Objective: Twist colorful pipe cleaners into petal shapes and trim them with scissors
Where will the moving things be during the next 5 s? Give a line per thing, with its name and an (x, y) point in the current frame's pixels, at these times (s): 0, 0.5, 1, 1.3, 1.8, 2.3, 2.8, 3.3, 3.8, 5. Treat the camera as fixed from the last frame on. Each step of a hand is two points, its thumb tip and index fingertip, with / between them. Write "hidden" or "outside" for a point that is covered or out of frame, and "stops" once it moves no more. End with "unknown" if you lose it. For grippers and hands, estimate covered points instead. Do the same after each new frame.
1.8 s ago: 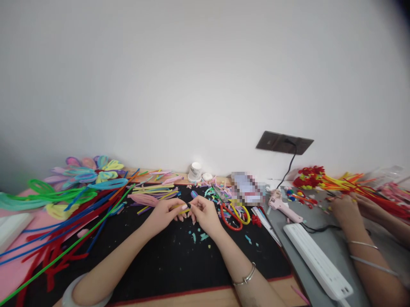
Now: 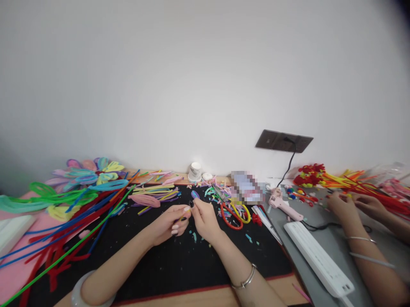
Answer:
yellow and purple pipe cleaner petal: (184, 217) (190, 210) (185, 217) (183, 218) (189, 211) (182, 222) (182, 209) (182, 202) stops
scissors with red and yellow handles: (232, 211) (232, 211) (232, 211) (232, 211) (232, 211) (232, 211) (229, 210) (229, 207) hidden (208, 220)
left hand: (190, 207)/(185, 219) (186, 212)/(187, 218) (190, 208)/(187, 220) (190, 209)/(186, 221) (188, 212)/(185, 223) (190, 210)/(188, 223) (186, 200)/(193, 202) (186, 202)/(190, 201) (184, 197)/(183, 202) (186, 201)/(185, 206)
right hand: (193, 205)/(198, 216) (191, 206)/(194, 216) (191, 203)/(196, 214) (192, 203)/(197, 214) (192, 207)/(196, 214) (190, 205)/(194, 216) (236, 212)/(231, 204) (236, 212)/(234, 201) unknown

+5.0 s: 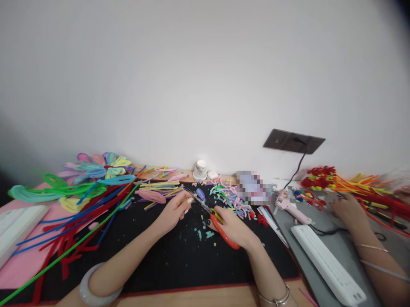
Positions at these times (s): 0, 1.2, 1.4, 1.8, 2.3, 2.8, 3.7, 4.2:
scissors with red and yellow handles: (215, 218) (212, 220) (212, 220) (210, 220) (209, 221) (207, 223) (209, 218) (230, 209)
left hand: (192, 199)/(191, 204) (192, 197)/(188, 206) (192, 197)/(188, 205) (191, 196)/(187, 204) (191, 197)/(186, 204) (189, 199)/(183, 205) (193, 201)/(187, 208) (192, 197)/(197, 202)
right hand: (210, 224)/(219, 223) (206, 222)/(216, 228) (206, 222)/(216, 228) (209, 226)/(214, 224) (205, 225)/(213, 227) (203, 224)/(212, 229) (202, 219)/(212, 227) (229, 207)/(231, 206)

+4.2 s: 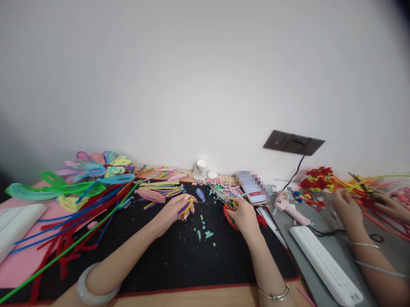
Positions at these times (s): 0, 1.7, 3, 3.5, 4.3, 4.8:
yellow and purple pipe cleaner petal: (187, 206) (198, 192) stops
scissors with red and yellow handles: (230, 209) (241, 211) stops
purple pipe cleaners: hidden hidden hidden hidden (188, 204) (190, 221)
pale pink pipe cleaner: hidden hidden hidden hidden (189, 195) (198, 207)
right hand: (229, 208)/(231, 206) (208, 193)/(206, 197) (203, 192)/(200, 192) (177, 195)/(175, 195) (211, 203)/(206, 200) (200, 212)/(199, 207)

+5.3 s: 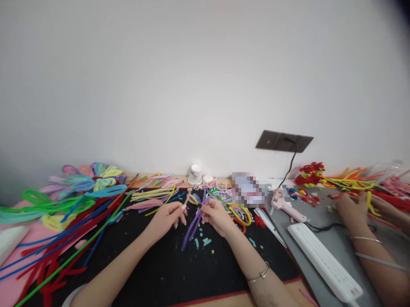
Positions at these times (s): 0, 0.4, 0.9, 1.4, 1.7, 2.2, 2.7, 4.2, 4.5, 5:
purple pipe cleaners: (194, 222) (192, 225) (189, 223) (190, 222) (190, 226) (191, 225) (190, 226) (192, 234) stops
pale pink pipe cleaner: (185, 203) (180, 208) (172, 215) stops
left hand: (185, 206)/(185, 215) (183, 207)/(185, 203) (194, 214)/(189, 228) (188, 206)/(185, 215) (193, 214)/(190, 221) (196, 217)/(192, 222) (196, 219)/(191, 223) (198, 228)/(192, 234) (199, 227)/(197, 230) (199, 225)/(194, 237)
right hand: (199, 206)/(204, 208) (197, 209)/(202, 210) (197, 209)/(201, 211) (202, 206)/(205, 208) (195, 214)/(196, 215) (195, 212)/(199, 216) (196, 209)/(199, 215) (193, 214)/(197, 217) stops

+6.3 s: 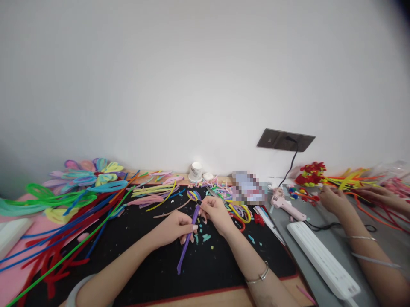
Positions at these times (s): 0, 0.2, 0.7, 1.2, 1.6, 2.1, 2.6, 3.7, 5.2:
purple pipe cleaners: (188, 236) (188, 237) (186, 240) (187, 238) (187, 239) (189, 235) (190, 224) (189, 214) (189, 216)
left hand: (199, 226)/(194, 236) (199, 226)/(194, 236) (199, 229)/(191, 240) (199, 225)/(194, 235) (199, 227)/(193, 239) (198, 230)/(190, 237) (192, 213)/(190, 219) (186, 208)/(188, 207) (185, 208)/(180, 212)
right hand: (199, 202)/(202, 209) (201, 204)/(203, 211) (199, 203)/(205, 210) (196, 210)/(201, 212) (194, 213)/(196, 214) (195, 212)/(197, 213) (192, 214)/(193, 213) (190, 218)/(192, 224) (194, 217)/(196, 220)

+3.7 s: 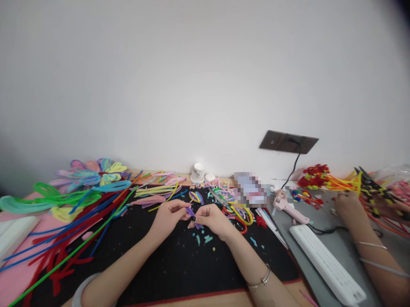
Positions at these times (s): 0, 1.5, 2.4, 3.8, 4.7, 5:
purple pipe cleaners: (192, 215) (191, 217) (191, 210) (187, 206) (155, 185) (155, 186)
left hand: (189, 209)/(190, 208) (188, 208)/(183, 212) (188, 206)/(183, 212) (191, 205)/(192, 212) (161, 185)/(162, 193) (161, 186)/(162, 193)
right hand: (192, 218)/(194, 225) (196, 217)/(198, 220) (198, 208)/(198, 208) (190, 213)/(194, 218) (178, 198)/(174, 198) (184, 197)/(179, 201)

